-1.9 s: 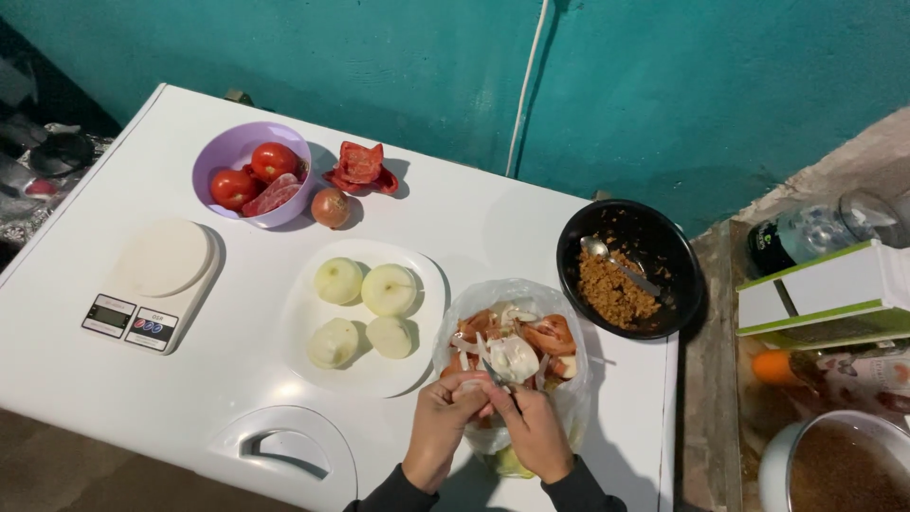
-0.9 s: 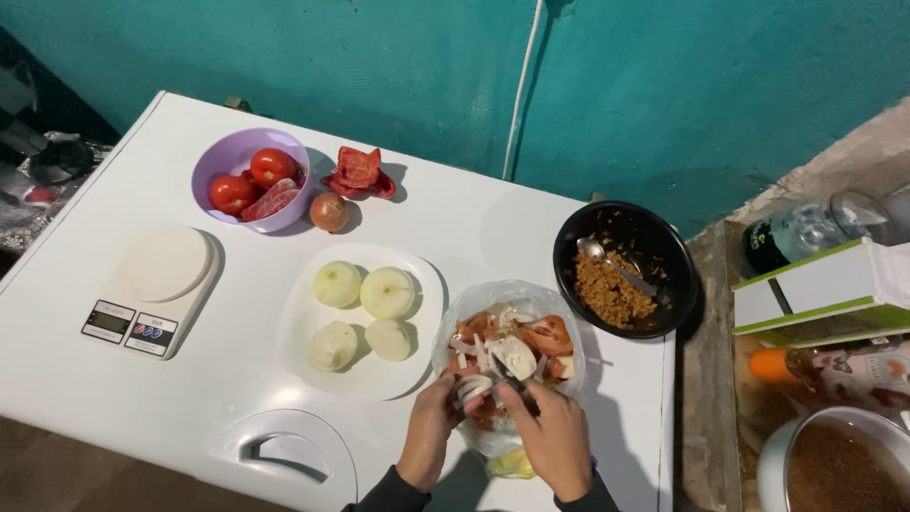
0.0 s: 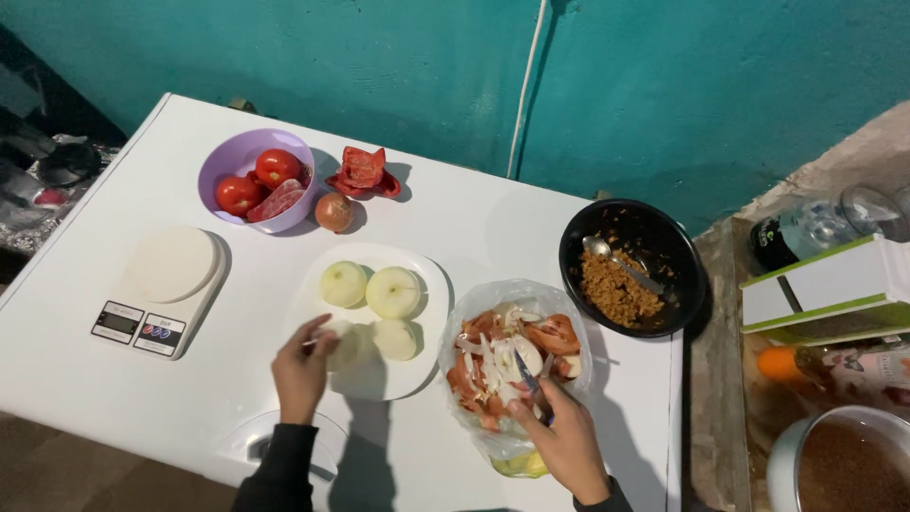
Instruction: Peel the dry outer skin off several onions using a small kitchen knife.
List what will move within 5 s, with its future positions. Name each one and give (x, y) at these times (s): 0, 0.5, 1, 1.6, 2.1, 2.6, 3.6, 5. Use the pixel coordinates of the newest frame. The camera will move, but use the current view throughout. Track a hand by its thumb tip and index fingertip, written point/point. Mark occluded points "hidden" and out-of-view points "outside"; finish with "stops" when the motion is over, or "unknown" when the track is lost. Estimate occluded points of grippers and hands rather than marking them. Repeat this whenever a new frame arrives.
small knife with blue handle: (535, 390) (531, 394) (528, 398) (536, 398) (549, 383) (565, 404) (525, 385) (531, 385)
peeled onion half: (394, 340) (394, 340) (394, 340) (394, 340) (394, 340) (399, 340) (483, 388) (491, 393)
small onion slice: (321, 338) (333, 334) (335, 328) (327, 320) stops
left hand: (335, 336)/(334, 318) (338, 337)/(335, 320) (368, 357)/(360, 334) (433, 363)/(430, 359) (464, 387)/(461, 362) (415, 359)/(388, 314) (492, 425)/(475, 347) (497, 416)/(483, 365)
right hand: (511, 404)/(524, 386) (512, 410)/(523, 394) (510, 415)/(524, 394) (518, 413)/(529, 403) (556, 395)/(555, 427) (542, 398)/(564, 430) (511, 389)/(506, 391) (515, 393)/(512, 406)

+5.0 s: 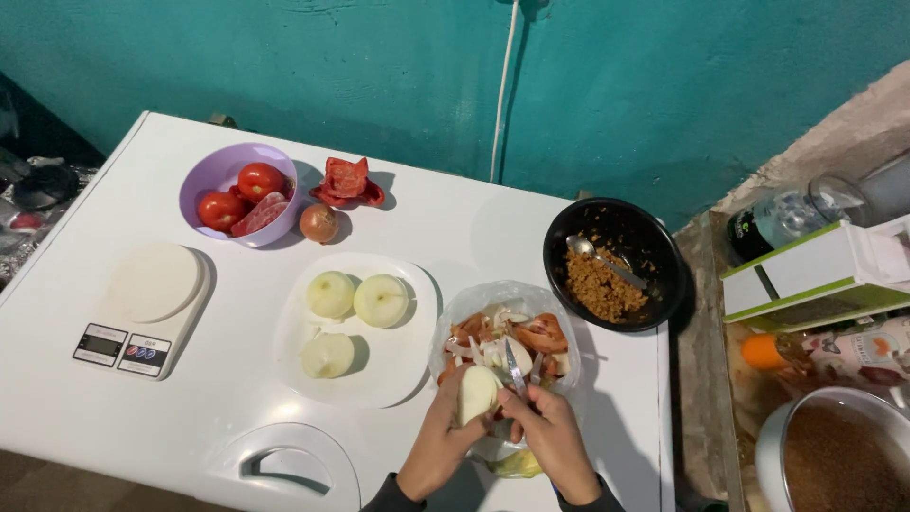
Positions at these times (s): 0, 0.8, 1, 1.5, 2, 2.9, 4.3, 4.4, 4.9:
small knife with blue handle: (519, 384) (524, 387) (519, 385) (524, 392) (520, 399) (534, 395) (423, 337) (397, 342) (442, 372)
peeled onion half: (479, 394) (490, 394) (489, 394) (492, 394) (489, 398) (498, 409) (345, 392) (343, 395) (417, 407)
hollow outer onion layer: hidden hidden hidden hidden hidden hidden (402, 362) (378, 362) (380, 352)
left hand: (486, 416)/(471, 367) (500, 423)/(473, 358) (499, 424)/(471, 360) (502, 418)/(472, 357) (507, 414)/(474, 369) (496, 437)/(497, 384) (335, 385)/(352, 378) (340, 389)/(347, 378) (406, 395)/(425, 384)
right hand: (504, 393)/(502, 406) (511, 394)/(506, 382) (509, 393)/(506, 388) (511, 398)/(509, 380) (505, 405)/(504, 387) (507, 415)/(499, 389) (419, 357)/(422, 354) (392, 354)/(401, 357) (453, 374)/(441, 377)

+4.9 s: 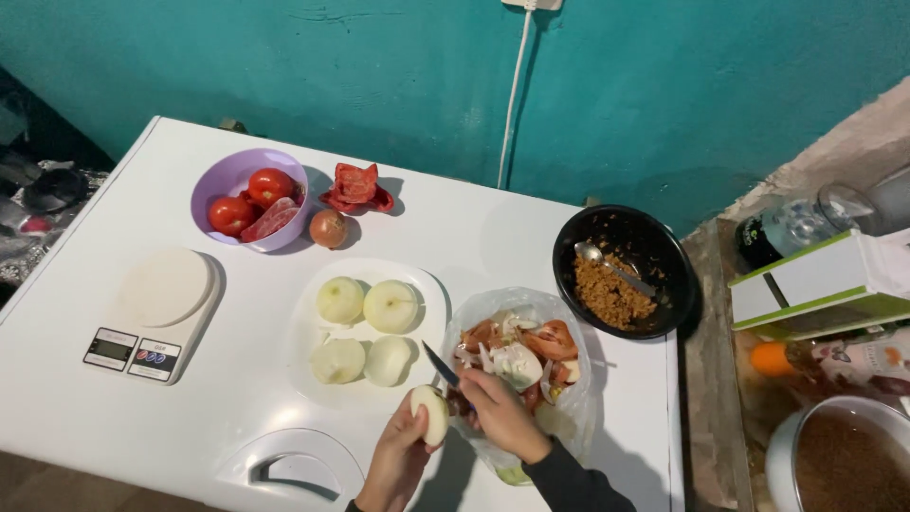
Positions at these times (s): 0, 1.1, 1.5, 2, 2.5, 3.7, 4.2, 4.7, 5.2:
small knife with blue handle: (454, 378) (509, 409) (507, 430) (540, 398) (545, 390) (547, 460) (552, 406) (557, 406) (548, 390)
peeled onion half: (429, 414) (496, 414) (493, 409) (478, 396) (490, 394) (521, 412) (491, 398) (491, 401) (403, 356)
left hand: (418, 402)/(436, 391) (482, 399)/(506, 383) (478, 399)/(497, 382) (463, 383)/(479, 371) (486, 399)/(483, 368) (535, 448)/(506, 374) (466, 387)/(490, 389) (513, 417)/(468, 377) (419, 371)/(388, 330)
right hand: (464, 380)/(452, 383) (473, 451)/(516, 432) (471, 437)/(514, 445) (517, 401)/(538, 392) (524, 388)/(533, 383) (523, 402)/(504, 395) (524, 399)/(520, 395) (525, 411)/(523, 410) (533, 401)/(545, 399)

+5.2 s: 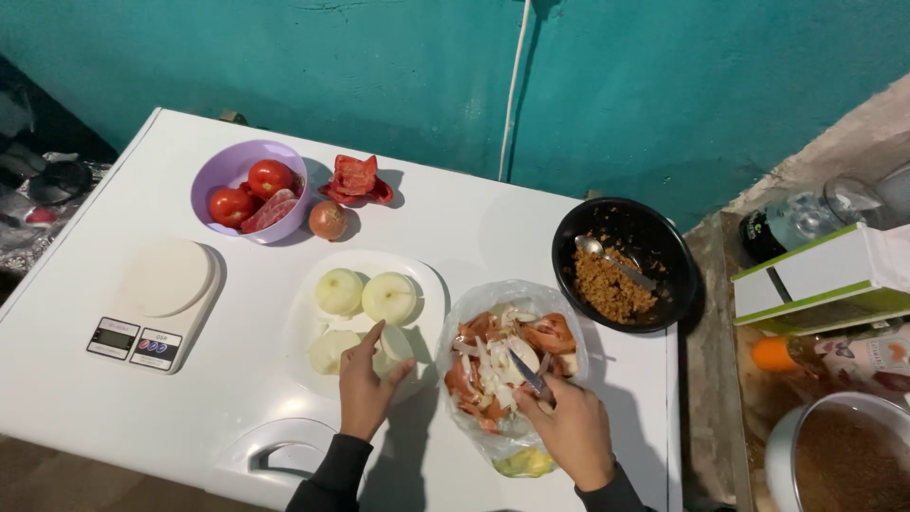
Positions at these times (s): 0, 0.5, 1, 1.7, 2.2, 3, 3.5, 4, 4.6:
small knife with blue handle: (539, 385) (541, 388) (485, 392) (511, 406) (535, 401) (531, 408) (548, 386) (534, 409) (590, 412)
left hand: (411, 365)/(379, 325) (364, 371)/(348, 333) (429, 398)/(429, 331) (431, 368)/(440, 340) (459, 396)/(466, 355) (493, 425)/(511, 375) (414, 359)/(479, 348) (413, 362)/(479, 352) (453, 366)/(444, 338)
right hand: (524, 396)/(537, 394) (530, 396)/(545, 382) (507, 419)/(496, 382) (533, 428)/(519, 385) (538, 422)/(530, 394) (537, 424)/(535, 406) (541, 413)/(539, 389) (536, 421)/(528, 391) (565, 405)/(606, 369)

